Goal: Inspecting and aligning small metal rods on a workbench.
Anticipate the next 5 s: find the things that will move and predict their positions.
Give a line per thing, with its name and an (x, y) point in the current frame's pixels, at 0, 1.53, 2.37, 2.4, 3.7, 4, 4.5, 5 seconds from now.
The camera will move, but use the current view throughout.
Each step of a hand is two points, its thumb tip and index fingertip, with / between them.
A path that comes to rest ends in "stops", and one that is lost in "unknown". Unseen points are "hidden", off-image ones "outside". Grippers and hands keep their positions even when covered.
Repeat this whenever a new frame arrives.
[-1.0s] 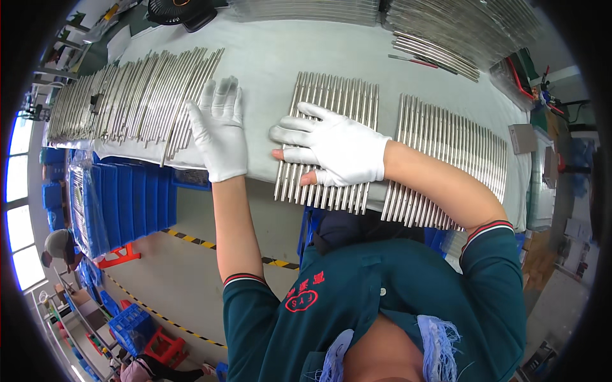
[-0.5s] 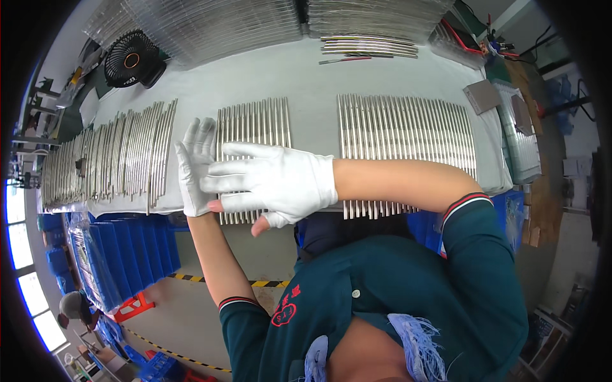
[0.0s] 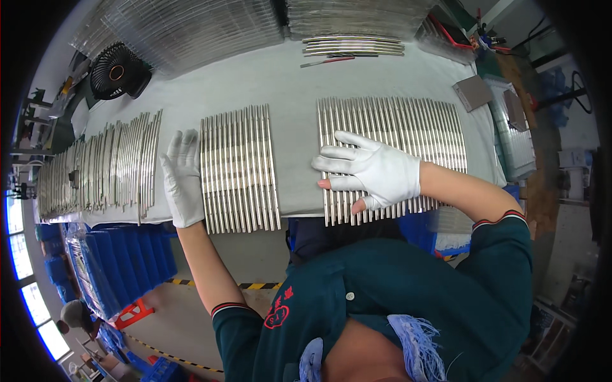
second batch of metal rods: (355, 159) (320, 162) stops
third batch of metal rods: (431, 150) (431, 150) (411, 155) (410, 154) (398, 156) stops
right hand: (354, 218)/(324, 182) (285, 193)/(252, 160) (388, 193)/(373, 151) (383, 193)/(368, 151) (406, 143)/(395, 96) (380, 140)/(368, 97) (371, 110)/(368, 83) (383, 118)/(383, 87)

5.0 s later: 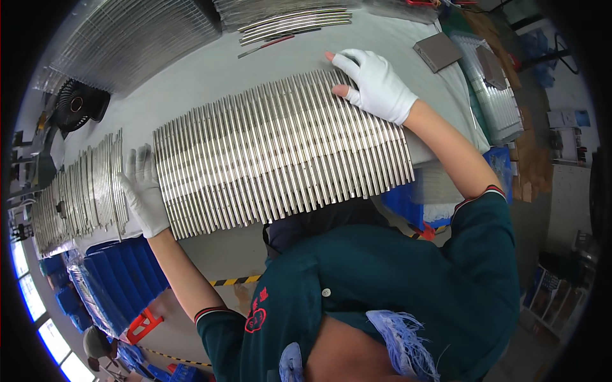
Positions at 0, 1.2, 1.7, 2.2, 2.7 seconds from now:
first batch of metal rods: (190, 173) (204, 171) (223, 161) stops
second batch of metal rods: (268, 152) (268, 152) (296, 139) (300, 139) (303, 138)
third batch of metal rods: (357, 134) (368, 122) (382, 120) (389, 121) (389, 121)
left hand: (117, 177)/(134, 149) (192, 157)/(160, 158) (219, 149)/(180, 147) (169, 178)/(173, 169) (164, 170)/(169, 162)
right hand: (331, 93)/(330, 60) (378, 163)/(364, 120) (373, 180)/(360, 121) (296, 219)/(272, 178) (481, 61)/(502, 54)

